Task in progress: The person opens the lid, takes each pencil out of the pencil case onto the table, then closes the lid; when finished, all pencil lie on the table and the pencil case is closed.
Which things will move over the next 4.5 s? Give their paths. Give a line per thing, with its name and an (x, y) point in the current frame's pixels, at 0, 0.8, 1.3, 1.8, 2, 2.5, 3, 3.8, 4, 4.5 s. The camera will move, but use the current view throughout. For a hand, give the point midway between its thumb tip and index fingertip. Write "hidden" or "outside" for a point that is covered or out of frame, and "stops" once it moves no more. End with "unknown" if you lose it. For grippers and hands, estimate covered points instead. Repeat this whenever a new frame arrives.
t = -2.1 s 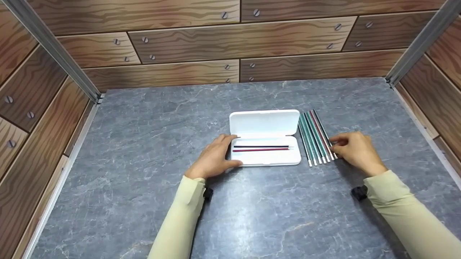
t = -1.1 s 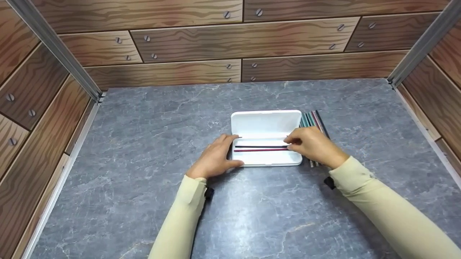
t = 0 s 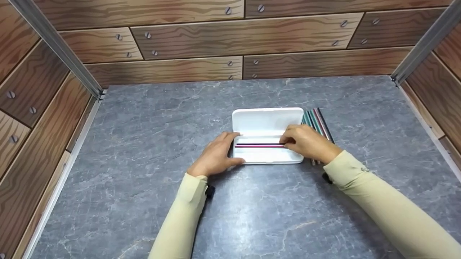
dark navy pencil: (265, 144) (274, 130) (313, 115) (336, 130) (333, 131) stops
right hand: (288, 148) (297, 142) (327, 137) (341, 142) (340, 143) (340, 144) (340, 142) (284, 147) stops

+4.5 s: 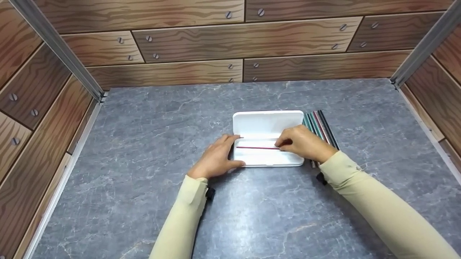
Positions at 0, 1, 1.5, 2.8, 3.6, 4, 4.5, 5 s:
red pencil: (266, 148) (289, 127) (328, 117) (335, 134) stops
right hand: (282, 151) (305, 137) (339, 132) (342, 142) (290, 150) (287, 153) stops

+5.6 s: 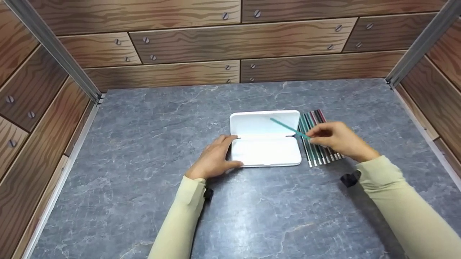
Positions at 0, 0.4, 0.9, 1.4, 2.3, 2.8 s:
teal pencil: (295, 131) (321, 131) (341, 127) (338, 133) stops
right hand: (312, 143) (334, 142) (348, 141) (344, 144) (343, 143) (327, 126)

